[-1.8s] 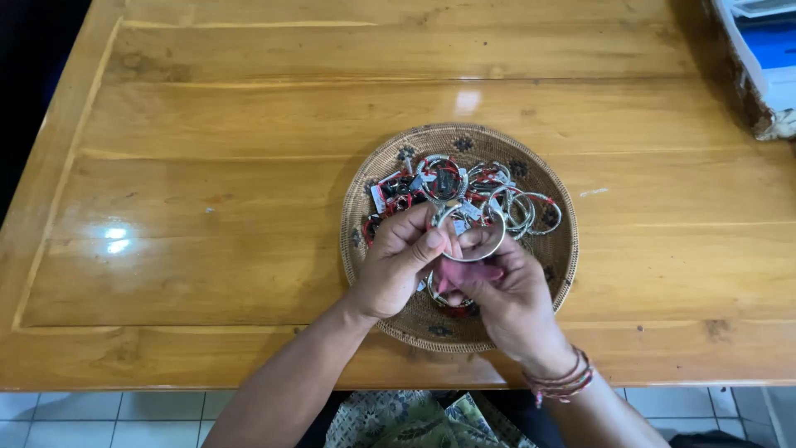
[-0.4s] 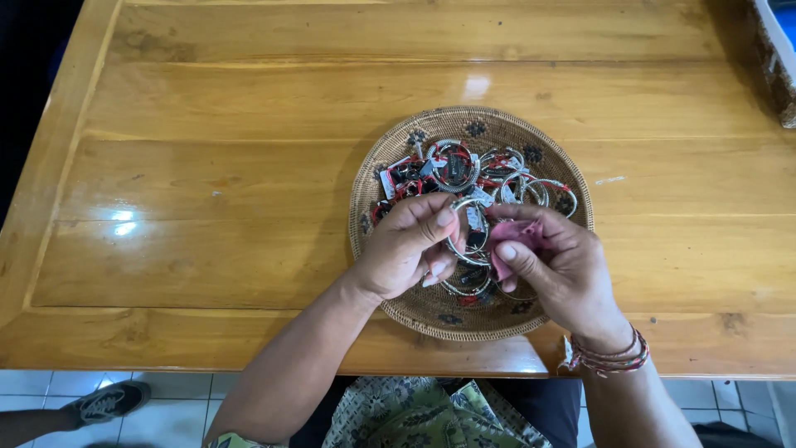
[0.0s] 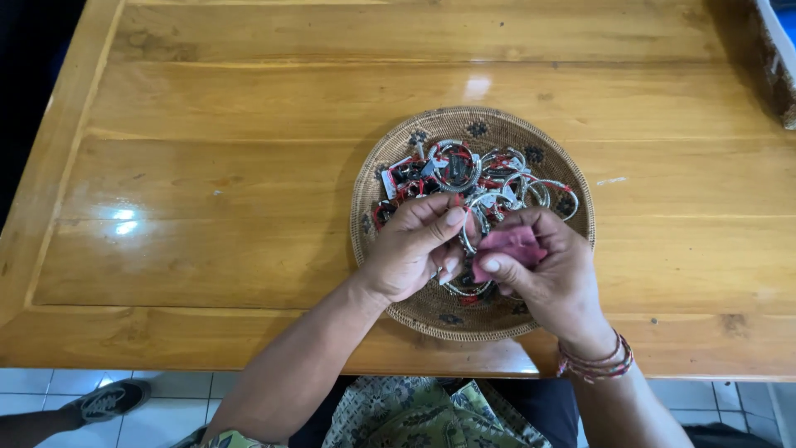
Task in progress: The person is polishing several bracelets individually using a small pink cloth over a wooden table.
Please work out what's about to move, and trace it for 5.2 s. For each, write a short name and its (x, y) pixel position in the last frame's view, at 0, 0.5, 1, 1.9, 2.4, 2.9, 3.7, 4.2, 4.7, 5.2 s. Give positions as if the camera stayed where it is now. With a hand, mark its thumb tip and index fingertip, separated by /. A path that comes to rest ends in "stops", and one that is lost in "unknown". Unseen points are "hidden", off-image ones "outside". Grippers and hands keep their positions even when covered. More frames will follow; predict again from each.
wide engraved silver bracelet: (480, 227) (494, 228) (494, 228) (490, 227) (488, 229) (489, 230) (482, 236) (485, 228) (489, 225) (511, 236)
small pink polishing cloth: (509, 249) (497, 246) (489, 248) (505, 257) (486, 261) (466, 259) (490, 217) (502, 215) (511, 221) (506, 263)
left hand: (460, 216)/(469, 227) (468, 219)/(476, 238) (469, 218)/(473, 247) (464, 219)/(471, 240) (467, 219)/(475, 243) (466, 214)/(471, 250) (469, 227)/(491, 242) (471, 229)/(489, 245) (473, 235)/(493, 250) (490, 256)/(478, 273)
right hand: (480, 255)/(489, 241) (467, 238)/(511, 186) (469, 244)/(498, 201) (482, 253)/(525, 230) (490, 266)/(494, 247) (483, 263)/(480, 257) (503, 217)/(509, 212) (517, 210)/(517, 208) (522, 214)/(522, 211) (514, 261)/(507, 257)

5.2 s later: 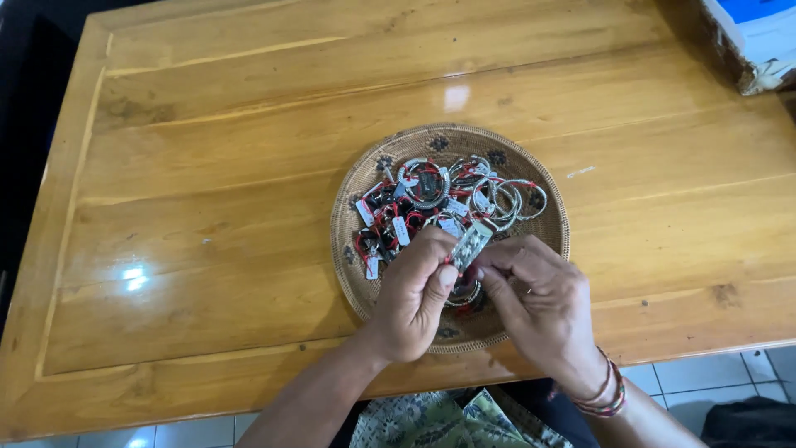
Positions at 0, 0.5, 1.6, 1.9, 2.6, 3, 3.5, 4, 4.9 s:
wide engraved silver bracelet: (469, 246) (477, 245) (474, 242) (474, 243) (472, 241) (466, 238) (468, 239) (460, 262) (477, 248)
small pink polishing cloth: (474, 271) hidden (491, 265) (483, 267) (464, 274) (455, 275) (463, 268) (454, 259) (491, 251)
left hand: (449, 269)/(447, 285) (455, 266)/(459, 285) (455, 260)/(461, 278) (450, 258)/(459, 275) (449, 259)/(464, 252) (442, 254)/(458, 235) (452, 257)/(467, 256) (435, 243)/(463, 259) (471, 279)/(483, 286)
right hand: (482, 268)/(475, 265) (495, 243)/(493, 256) (480, 247)/(492, 253) (478, 251)/(486, 259) (472, 267)/(468, 267) (461, 270)/(457, 266) (471, 262)/(468, 258) (459, 248)/(454, 250) (498, 237)/(495, 239)

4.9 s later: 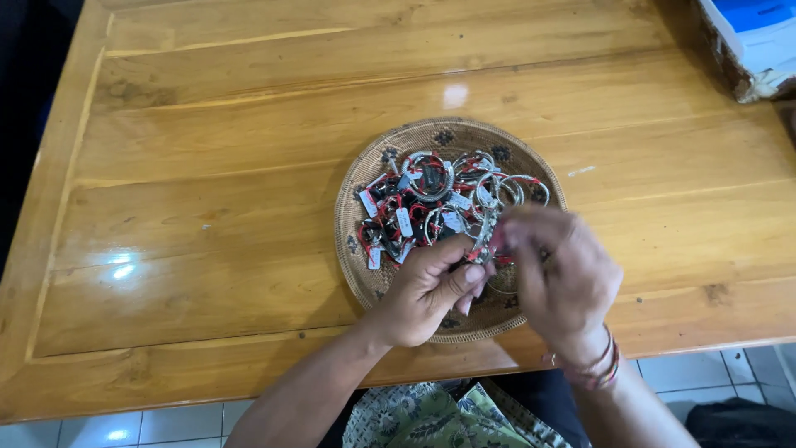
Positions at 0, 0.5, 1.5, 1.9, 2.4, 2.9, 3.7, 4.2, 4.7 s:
wide engraved silver bracelet: (485, 238) (479, 236) (474, 229) (478, 226) (453, 217) (451, 222) (436, 224) (445, 227) (449, 231)
small pink polishing cloth: (500, 240) (476, 252) (516, 267) (518, 273) (512, 231) (482, 225) (463, 247) (479, 245) (483, 238)
left hand: (479, 269)/(489, 276) (477, 259)/(486, 254) (467, 258)/(481, 256) (442, 245)/(442, 197) (434, 222)/(446, 232) (439, 226)/(447, 238) (417, 221)/(432, 232) (423, 223)/(437, 239) (434, 230)/(444, 244)
right hand: (508, 227)/(504, 229) (489, 257)/(491, 234) (516, 240)/(508, 231) (511, 231)/(505, 238) (512, 226)/(513, 203) (493, 216)/(494, 208) (473, 246)/(480, 242) (490, 230)/(475, 219) (486, 232)/(468, 212)

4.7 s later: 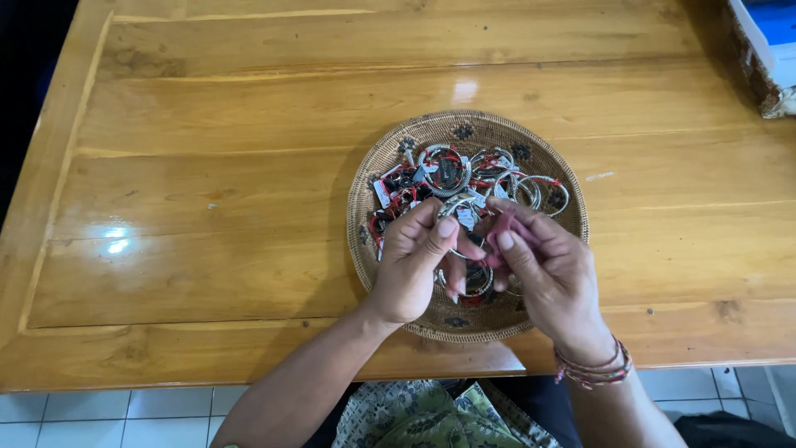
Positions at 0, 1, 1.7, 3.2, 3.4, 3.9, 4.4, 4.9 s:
wide engraved silver bracelet: (466, 227) (485, 241) (487, 244) (477, 238) (484, 251) (487, 253) (478, 247) (472, 231)
small pink polishing cloth: (500, 235) (501, 249) (502, 248) (498, 232) (509, 230) (510, 229) (494, 237) (478, 246)
left hand: (451, 224)/(460, 240) (492, 261)/(470, 276) (497, 263)/(464, 280) (475, 252)/(467, 260) (488, 269)/(471, 275) (490, 271)/(474, 260) (474, 267)/(460, 264) (470, 253)/(470, 255)
right hand: (504, 230)/(486, 208) (496, 226)/(514, 233) (505, 234)/(509, 241) (499, 249)/(495, 245) (483, 260)/(489, 259) (505, 258)/(494, 225) (480, 287)/(474, 256) (480, 273)/(478, 240)

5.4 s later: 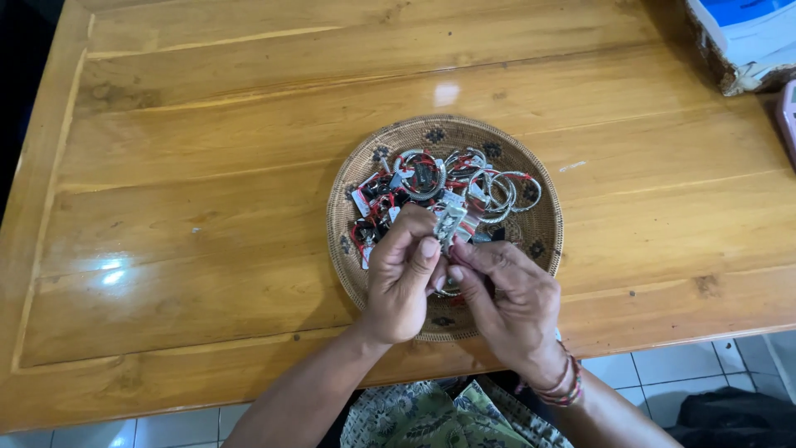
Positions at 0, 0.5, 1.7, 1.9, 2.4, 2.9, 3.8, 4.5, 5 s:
wide engraved silver bracelet: (450, 224) (463, 228) (466, 233) (464, 235) (475, 233) (473, 234) (476, 252) stops
small pink polishing cloth: (454, 253) (462, 264) (478, 264) (476, 265) (486, 252) (481, 259) (491, 245) (499, 260) (499, 271)
left hand: (432, 243)/(441, 249) (448, 250)/(456, 235) (457, 255)/(461, 247) (456, 258)/(465, 239) (471, 263)/(473, 225) (467, 261)/(468, 222) (489, 272)/(483, 271) (484, 272)/(493, 275) (496, 290)/(501, 279)
right hand: (455, 270)/(457, 245) (463, 270)/(468, 249) (470, 272)/(474, 255) (470, 274)/(474, 260) (485, 263)/(493, 245) (486, 263)/(490, 249) (495, 259)/(502, 240) (494, 254)/(483, 261) (495, 266)/(473, 251)

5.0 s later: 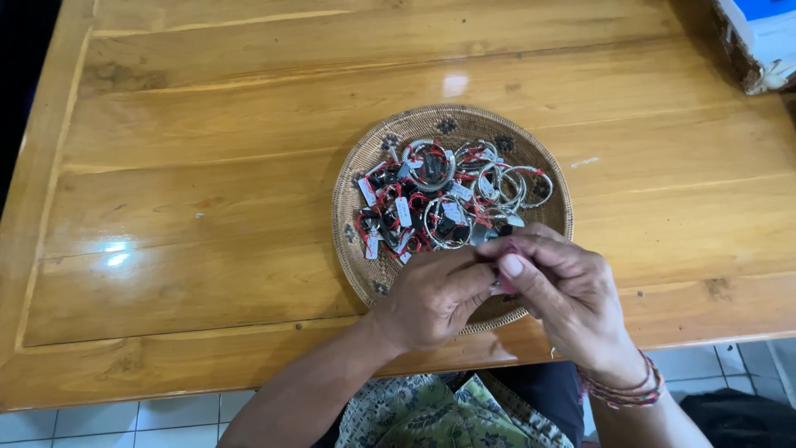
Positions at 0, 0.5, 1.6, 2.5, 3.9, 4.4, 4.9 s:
wide engraved silver bracelet: (485, 253) (488, 252) (488, 249) (489, 257) (484, 255) (498, 265) (501, 262)
small pink polishing cloth: (509, 269) (514, 259) (515, 266) (505, 278) (499, 283) (528, 259) (516, 249)
left hand: (503, 287)/(509, 277) (505, 293)/(511, 275) (504, 282)/(497, 276) (505, 299)/(515, 282) (507, 300)/(509, 287) (501, 284)/(495, 269) (500, 290)/(488, 289)
right hand: (505, 263)/(481, 247) (506, 272)/(486, 242) (529, 275)/(526, 251) (518, 269)/(517, 295) (509, 275)/(500, 290) (541, 237)/(517, 258) (543, 241)/(519, 266)

